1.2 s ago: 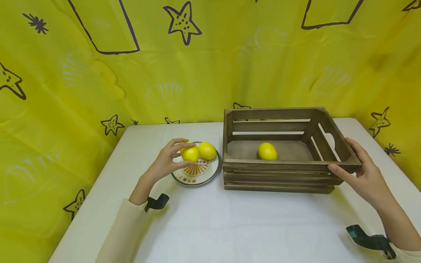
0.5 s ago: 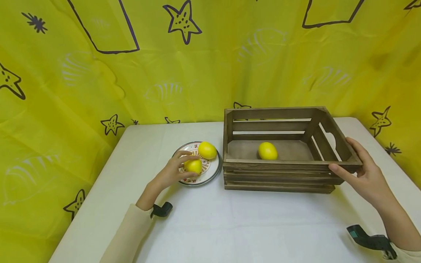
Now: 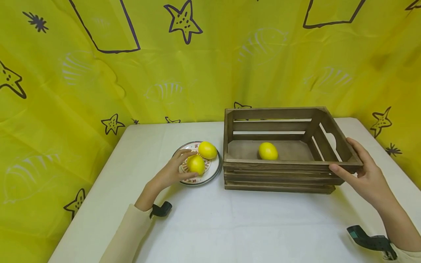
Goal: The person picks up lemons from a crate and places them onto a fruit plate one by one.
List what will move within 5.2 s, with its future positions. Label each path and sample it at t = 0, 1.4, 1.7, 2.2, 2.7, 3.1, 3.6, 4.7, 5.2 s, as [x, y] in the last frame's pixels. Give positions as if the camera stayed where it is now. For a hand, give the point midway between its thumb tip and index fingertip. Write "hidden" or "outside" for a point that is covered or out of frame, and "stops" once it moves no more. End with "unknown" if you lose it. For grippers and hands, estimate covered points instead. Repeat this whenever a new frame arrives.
yellow lemon: [195, 165] [207, 166] stops
left hand: [199, 165] [217, 151] [228, 148] [247, 136] [268, 120] [292, 109] [306, 108] [304, 133] [286, 149]

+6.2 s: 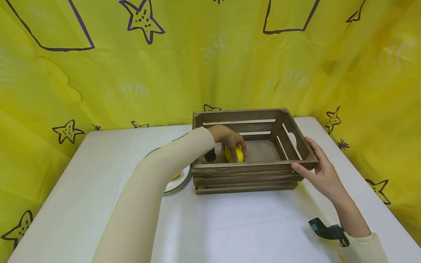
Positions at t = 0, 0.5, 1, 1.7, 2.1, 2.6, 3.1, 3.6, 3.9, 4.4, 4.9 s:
yellow lemon: [234, 154] [236, 153] [241, 146] [246, 135] [241, 133] [238, 132] [225, 133] [203, 138] [192, 143] [176, 147] [158, 160]
left hand: [244, 160] [246, 159] [251, 151] [258, 140] [255, 137] [253, 137] [244, 139] [227, 143] [215, 148] [192, 149] [170, 158]

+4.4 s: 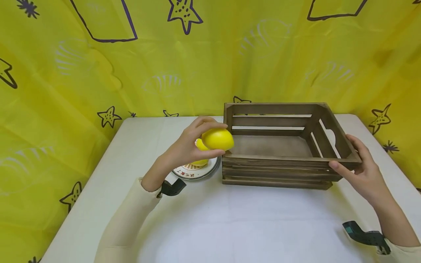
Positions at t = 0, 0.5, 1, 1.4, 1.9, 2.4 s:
yellow lemon: [218, 139] [196, 149] [182, 147] stops
left hand: [227, 141] [203, 148] [189, 143] stops

